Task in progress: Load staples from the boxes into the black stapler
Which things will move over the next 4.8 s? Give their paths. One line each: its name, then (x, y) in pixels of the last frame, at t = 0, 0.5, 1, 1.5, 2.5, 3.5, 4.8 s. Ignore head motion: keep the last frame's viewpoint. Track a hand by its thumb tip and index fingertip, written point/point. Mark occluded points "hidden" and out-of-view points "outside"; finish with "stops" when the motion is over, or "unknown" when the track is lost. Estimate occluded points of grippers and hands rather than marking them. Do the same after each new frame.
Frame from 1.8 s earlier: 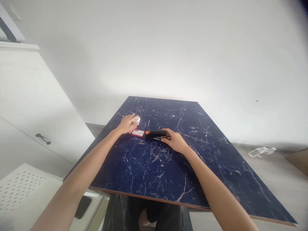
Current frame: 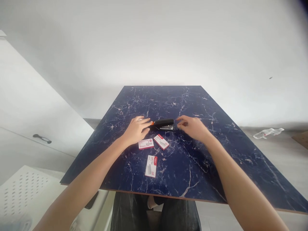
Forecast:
red and white staple box: (161, 142) (161, 142) (161, 142) (160, 140) (151, 125) (148, 124) (155, 126)
left hand: (148, 128)/(153, 123) (147, 128)/(151, 122) (143, 145)/(143, 142) (152, 132)/(154, 130) (148, 123)/(148, 122) (145, 121)/(145, 120) (148, 126)/(149, 123)
right hand: (179, 127)/(175, 122) (182, 127)/(179, 121) (161, 142)/(153, 144) (161, 145)/(164, 142) (167, 126)/(163, 125) (165, 125)/(167, 126) (163, 125)/(162, 125)

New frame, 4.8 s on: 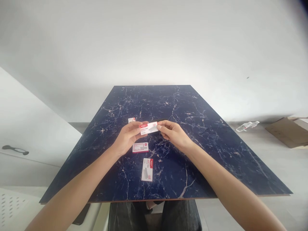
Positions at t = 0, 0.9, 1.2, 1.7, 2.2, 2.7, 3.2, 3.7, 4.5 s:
red and white staple box: (149, 128) (150, 129) (150, 129) (151, 129) (150, 130) (150, 130) (154, 136) stops
silver strip of staples: hidden hidden hidden hidden hidden hidden (172, 118) (180, 114) (171, 123)
left hand: (142, 129)/(143, 125) (145, 132)/(145, 127) (145, 132)/(145, 128) (145, 131)/(146, 128) (145, 132)/(145, 128) (145, 132)/(146, 128) (151, 137)/(152, 133) (145, 132)/(147, 130) (146, 133)/(149, 132)
right hand: (158, 126)/(156, 126) (158, 127)/(155, 125) (158, 127)/(155, 125) (157, 127)/(154, 125) (157, 127)/(154, 125) (158, 127)/(154, 125) (173, 117)/(171, 114) (176, 115)/(177, 113) (171, 125)/(168, 124)

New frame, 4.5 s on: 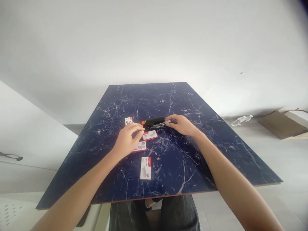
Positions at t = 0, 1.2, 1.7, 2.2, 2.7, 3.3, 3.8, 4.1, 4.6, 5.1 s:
left hand: (143, 132)/(146, 131) (142, 132)/(145, 132) (143, 133)/(145, 132) (143, 132)/(145, 132) (141, 132)/(141, 121) (143, 133)/(142, 120) (143, 134)/(142, 121) (143, 133)/(142, 121) (144, 134)/(139, 120) (143, 132)/(143, 122)
right hand: (167, 123)/(165, 122) (168, 123)/(166, 123) (168, 124)/(166, 123) (168, 124)/(166, 123) (178, 124)/(175, 118) (170, 129)/(165, 112) (169, 129)/(163, 114) (169, 129)/(163, 114) (168, 130)/(163, 113) (161, 129)/(161, 114)

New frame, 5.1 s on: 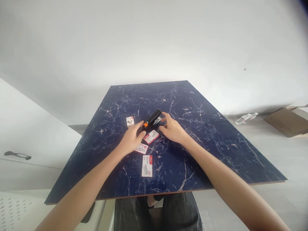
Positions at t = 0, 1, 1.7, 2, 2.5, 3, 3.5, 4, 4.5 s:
red and white staple box: (151, 137) (154, 148) (150, 155) (141, 158) (156, 159) (149, 152) (146, 144) (144, 139) (142, 130)
red and white staple box: (142, 148) (140, 149) (139, 143) (139, 143) (144, 148) (143, 150) (137, 145) (136, 141) hidden
red and white staple box: (147, 166) (147, 166) (139, 158) (136, 158) (151, 155) (147, 154) (142, 146) (141, 140) hidden
left hand: (144, 131)/(144, 121) (147, 144)/(151, 133) (139, 156)/(149, 137) (141, 151)/(147, 136) (143, 155)/(151, 139) (147, 143)/(154, 136) (145, 135)/(147, 135) (143, 128)/(148, 127) (139, 133)/(141, 121)
right hand: (162, 128)/(161, 113) (159, 157)/(148, 145) (151, 164)/(149, 154) (135, 162)/(143, 158) (154, 163)/(159, 160) (147, 157)/(151, 149) (139, 154)/(147, 133) (140, 147)/(137, 121) (141, 140)/(135, 117)

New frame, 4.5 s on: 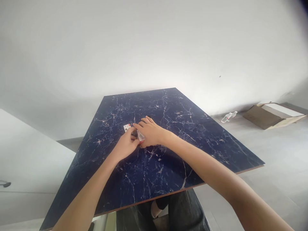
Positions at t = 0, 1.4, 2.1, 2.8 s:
black stapler with orange button: hidden (152, 127) (152, 126) (165, 120)
red and white staple box: (141, 136) (145, 131) (146, 131) (158, 127)
red and white staple box: hidden (146, 138) (147, 139) (159, 132)
red and white staple box: hidden (146, 136) (147, 137) (159, 130)
small white printed box: (128, 128) (128, 128) (136, 123) (157, 120)
left hand: (138, 139)/(139, 128) (149, 141)/(145, 120) (138, 124)/(136, 123) (159, 134)/(153, 111)
right hand: (141, 145)/(134, 124) (153, 131)/(151, 122) (153, 132)/(152, 123) (165, 125)/(164, 118)

